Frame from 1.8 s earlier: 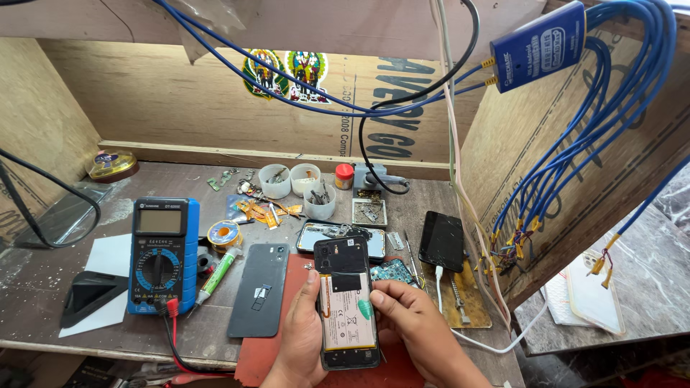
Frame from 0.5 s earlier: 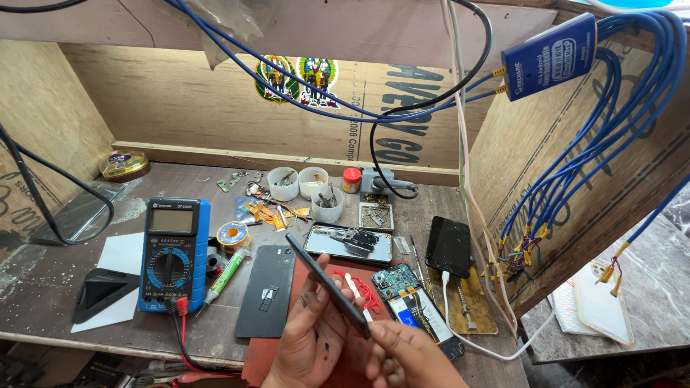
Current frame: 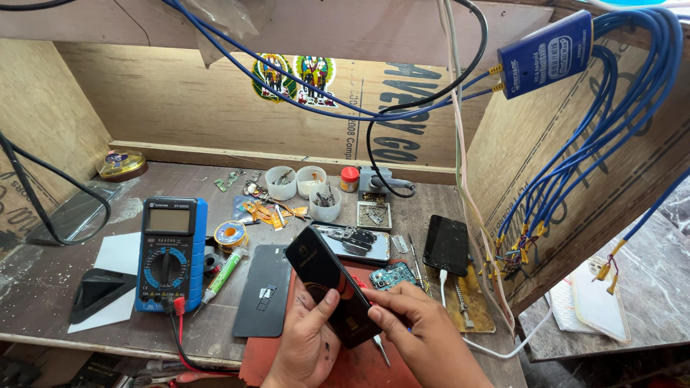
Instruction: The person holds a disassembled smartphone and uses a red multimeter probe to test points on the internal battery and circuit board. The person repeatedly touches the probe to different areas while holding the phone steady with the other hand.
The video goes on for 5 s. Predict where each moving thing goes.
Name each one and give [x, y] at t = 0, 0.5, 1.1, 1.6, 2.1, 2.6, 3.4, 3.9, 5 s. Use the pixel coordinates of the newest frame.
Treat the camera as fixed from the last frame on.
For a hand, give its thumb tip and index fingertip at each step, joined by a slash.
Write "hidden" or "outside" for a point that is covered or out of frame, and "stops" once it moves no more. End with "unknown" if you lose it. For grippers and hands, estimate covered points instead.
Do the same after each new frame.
black smartphone with exposed battery: [332, 287] [330, 286] [331, 286] [324, 283] [326, 274] [365, 258] [333, 297] [330, 296] [323, 293]
left hand: [331, 294]/[319, 258] [333, 291]/[323, 257] [334, 292]/[318, 253] [322, 285]/[306, 251] [325, 282]/[321, 259] [305, 281]/[314, 293] [339, 300]/[334, 277] [303, 274]/[314, 261] [292, 279]/[307, 270]
right hand: [373, 315]/[363, 293] [372, 314]/[367, 295] [366, 304]/[356, 286] [375, 317]/[365, 305] [358, 305]/[366, 296] [387, 252]/[385, 232] [373, 291]/[360, 260] [360, 305]/[352, 282] [342, 345]/[356, 309]

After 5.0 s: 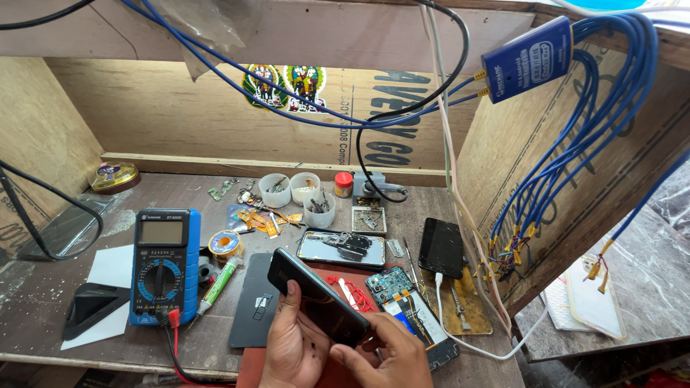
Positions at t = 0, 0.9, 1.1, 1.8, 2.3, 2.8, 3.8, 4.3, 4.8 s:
black smartphone with exposed battery: [320, 300] [338, 295] [315, 301] [315, 294] [325, 306] [327, 310] [315, 309] [352, 327] [345, 323]
red rubber band: hidden hidden hidden hidden [368, 288] [355, 302] [379, 298] [392, 291] [365, 316]
left hand: [289, 286]/[304, 277] [373, 327]/[314, 275] [356, 326]/[303, 261] [329, 312]/[308, 267] [334, 304]/[310, 264] [332, 305]/[324, 271] [316, 305]/[315, 276] [347, 330]/[341, 290] [339, 320]/[321, 289]
right hand: [340, 351]/[353, 315] [335, 293]/[340, 272] [361, 268]/[357, 254] [353, 317]/[360, 313] [375, 287]/[370, 295] [355, 289]/[350, 300] [442, 277]/[437, 277] [379, 330]/[377, 251] [376, 339]/[396, 301]

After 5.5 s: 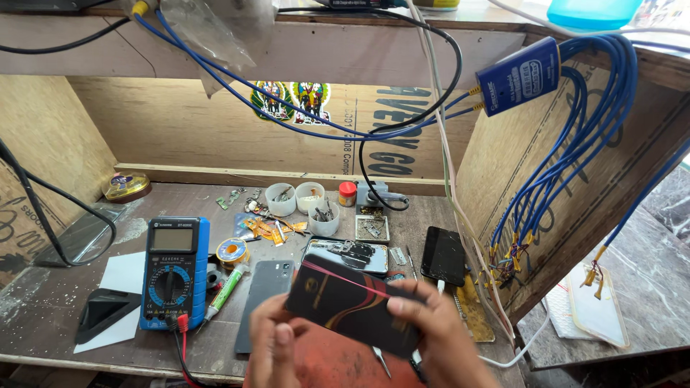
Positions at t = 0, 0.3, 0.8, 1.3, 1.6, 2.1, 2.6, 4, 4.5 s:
black smartphone with exposed battery: [354, 306] [359, 312] [320, 301] [322, 310] [322, 313] [317, 319] [319, 330] [335, 328] [326, 327]
red rubber band: [358, 283] [345, 315] [304, 307] [305, 312] [306, 315] [303, 316] [298, 332] [314, 326] [301, 330]
red rubber band: hidden hidden hidden [361, 301] [352, 304] [368, 310] [395, 306] [356, 323] [339, 322]
left hand: [281, 320]/[288, 293] [354, 358]/[352, 311] [318, 300]/[319, 282] [326, 306]/[322, 284] [323, 312]/[323, 286] [309, 324]/[332, 308] [312, 331]/[311, 280] [346, 332]/[337, 299] [337, 329]/[326, 303]
right hand: [396, 307]/[390, 292] [370, 304]/[360, 294] [371, 322]/[368, 310] [365, 289]/[371, 293] [353, 297]/[353, 304] [423, 276]/[418, 284] [405, 319]/[376, 285] [355, 342]/[347, 310] [395, 340]/[413, 327]

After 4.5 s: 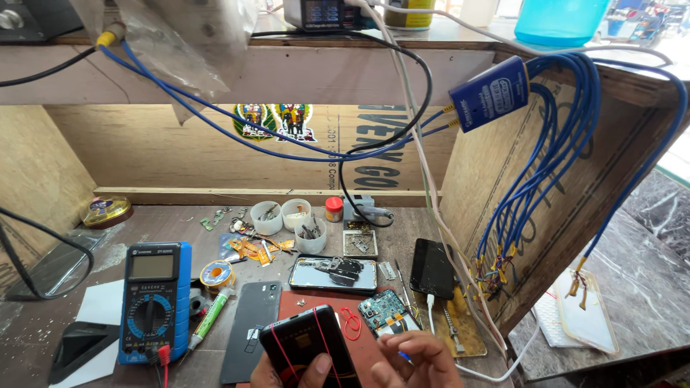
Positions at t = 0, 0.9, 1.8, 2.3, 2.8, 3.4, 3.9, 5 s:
black smartphone with exposed battery: [313, 354] [340, 347] [302, 343] [304, 365] [308, 376] [298, 358] [319, 370] [276, 375]
red rubber band: [287, 358] [356, 342] [314, 338] [318, 360] [321, 373] [307, 354] hidden [282, 373]
red rubber band: [327, 347] [321, 348] [290, 346] [294, 367] [307, 379] [292, 359] hidden [274, 379]
left hand: [324, 355]/[312, 328] [310, 365]/[277, 335] [263, 322]/[311, 306] [267, 344]/[312, 332] [279, 360]/[314, 327] [270, 345]/[303, 309] [309, 349]/[324, 311] [248, 358]/[281, 325]
right hand: [383, 363]/[402, 348] [374, 362]/[354, 347] [389, 381]/[390, 374] outside outside unknown

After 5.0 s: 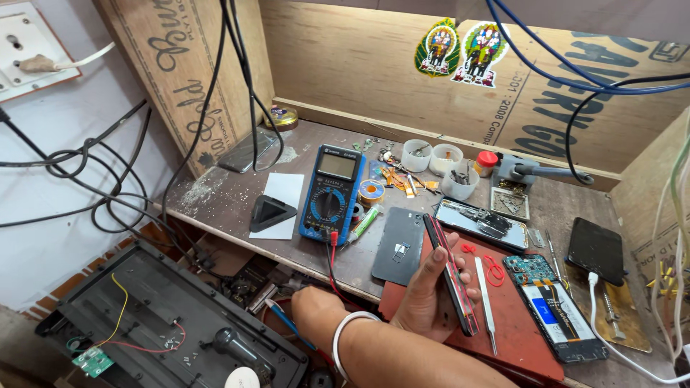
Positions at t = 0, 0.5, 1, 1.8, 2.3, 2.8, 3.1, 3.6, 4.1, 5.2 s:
black smartphone with exposed battery: [450, 275] [455, 273] [450, 272] [440, 271] [437, 269] [439, 269] [440, 269] [442, 273] [444, 270] [481, 287]
red rubber band: [455, 275] [463, 273] [463, 271] [452, 267] [448, 267] [451, 266] [452, 266] [455, 271] [456, 270] [495, 292]
red rubber band: [446, 277] [451, 274] [437, 272] [425, 270] [422, 269] [424, 271] [425, 271] [428, 272] [429, 266] [465, 285]
red precision screwdriver: hidden hidden hidden [460, 222] [457, 239] [469, 256] [480, 239] [481, 244] [513, 243] [513, 254]
left hand: [436, 249]/[453, 238] [435, 250]/[458, 238] [422, 241]/[466, 227] [407, 241]/[446, 230] [397, 242]/[443, 225] [400, 245]/[445, 223] [401, 244]/[448, 223] [409, 241]/[446, 227] [416, 241]/[452, 234] [454, 253]/[485, 260]
right hand: [293, 330]/[286, 311] [315, 336]/[309, 311] [481, 330]/[467, 294] [473, 228]/[462, 223] [471, 242]/[460, 240] [483, 263]/[472, 260] [493, 250]/[480, 241] [480, 256]/[476, 243] [508, 261]/[523, 228] [497, 261]/[530, 247]

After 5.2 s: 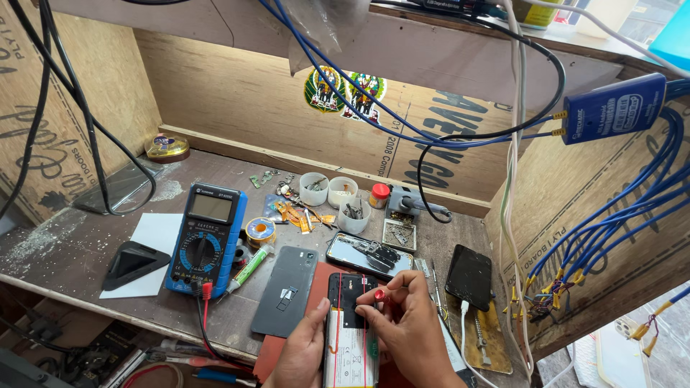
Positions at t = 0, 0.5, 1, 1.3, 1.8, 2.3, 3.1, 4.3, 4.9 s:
red precision screwdriver: [375, 299] [369, 291] [405, 270] [396, 276] [398, 274] [395, 275] [392, 274] [368, 283] [374, 281]
left hand: [326, 300]/[356, 304] [326, 302]/[355, 305] [317, 306]/[370, 294] [319, 311]/[363, 298] [319, 313]/[365, 306] [319, 313]/[361, 308] [320, 313]/[359, 305] [321, 315]/[361, 302] [323, 312]/[360, 298]
right hand: [361, 307]/[390, 291] [360, 304]/[379, 291] [404, 280]/[412, 235] [394, 278]/[427, 240] [398, 273]/[429, 241] [392, 277]/[422, 244] [390, 277]/[419, 243] [363, 281]/[378, 252] [368, 282]/[385, 254]

